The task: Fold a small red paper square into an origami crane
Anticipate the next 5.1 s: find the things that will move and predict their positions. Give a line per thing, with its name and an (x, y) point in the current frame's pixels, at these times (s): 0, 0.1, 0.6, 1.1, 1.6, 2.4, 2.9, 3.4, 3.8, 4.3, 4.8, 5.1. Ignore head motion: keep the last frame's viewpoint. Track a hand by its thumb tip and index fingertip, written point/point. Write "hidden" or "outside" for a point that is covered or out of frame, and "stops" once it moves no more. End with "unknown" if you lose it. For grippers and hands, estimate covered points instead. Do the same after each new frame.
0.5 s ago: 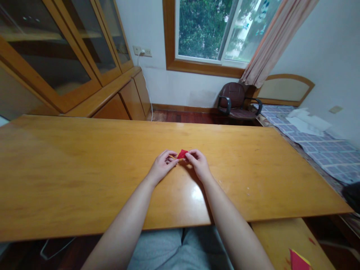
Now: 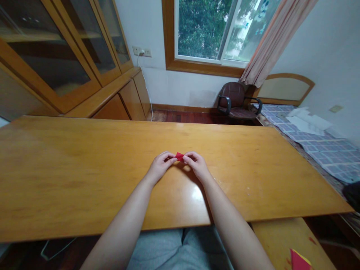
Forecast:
right hand: (184, 158)/(184, 159) (185, 156)/(184, 159) (185, 156)/(182, 158) (183, 160)/(181, 161) (184, 158)/(182, 160) (183, 160)/(181, 160) (183, 160)/(183, 160) (184, 159)/(183, 159) (184, 160)/(184, 160) (184, 159)/(185, 160) (181, 162)/(179, 156) (181, 160)/(178, 155)

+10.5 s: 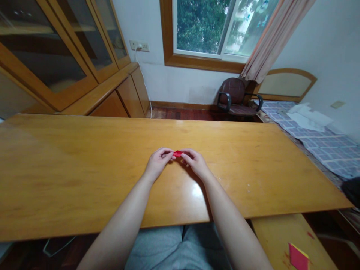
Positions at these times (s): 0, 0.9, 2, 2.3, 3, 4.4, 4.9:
small folded red origami paper: (178, 154) (180, 158) (180, 159) (182, 159) (181, 161) (183, 168) (182, 166)
left hand: (174, 153)/(173, 153) (176, 156)/(180, 155) (179, 159)/(179, 155) (179, 159)/(180, 158) (179, 158)/(180, 158) (181, 163)/(182, 162) (180, 165)/(180, 165)
right hand: (182, 155)/(179, 152) (184, 156)/(181, 155) (182, 157)/(181, 157) (183, 155)/(182, 155) (182, 156)/(181, 157) (196, 148)/(192, 150) (194, 148)/(191, 151)

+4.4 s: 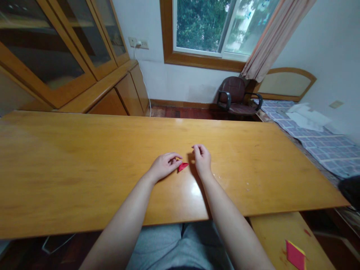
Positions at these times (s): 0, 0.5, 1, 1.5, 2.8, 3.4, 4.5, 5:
small folded red origami paper: (182, 167) (182, 165) (179, 156) (178, 155) (178, 156) (177, 157) (178, 159) (177, 161)
left hand: (181, 162)/(181, 161) (179, 164)/(179, 164) (176, 156)/(176, 154) (176, 155)/(176, 154) (177, 157)/(178, 155) (176, 157)/(177, 156) (177, 158)/(177, 159) (176, 157)/(177, 159)
right hand: (196, 147)/(192, 149) (194, 147)/(191, 150) (188, 149)/(186, 151) (181, 155)/(179, 155) (180, 156)/(179, 157) stops

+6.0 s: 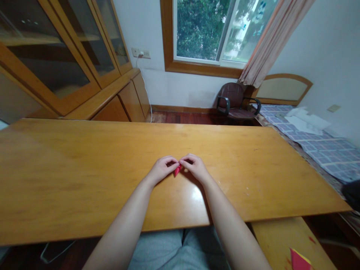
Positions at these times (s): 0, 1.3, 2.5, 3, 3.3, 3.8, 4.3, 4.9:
small folded red origami paper: (178, 170) (178, 163) (178, 163) (176, 165) (176, 166) (177, 163) stops
left hand: (179, 164)/(179, 166) (177, 161)/(177, 162) (177, 161)/(177, 162) (175, 160)/(177, 161) (176, 160)/(177, 161) (174, 158)/(176, 157) (176, 161)/(177, 159) (178, 163)/(177, 160)

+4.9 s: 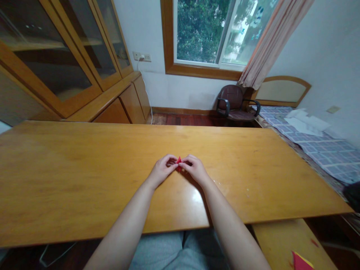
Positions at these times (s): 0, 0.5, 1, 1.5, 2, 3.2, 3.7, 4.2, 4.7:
left hand: (178, 165)/(177, 162) (178, 164)/(177, 160) (177, 164)/(177, 158) (177, 164)/(178, 162) (176, 161)/(176, 160) (178, 164)/(178, 164) (176, 162)/(175, 162) (174, 159)/(174, 161) (173, 159)/(173, 162)

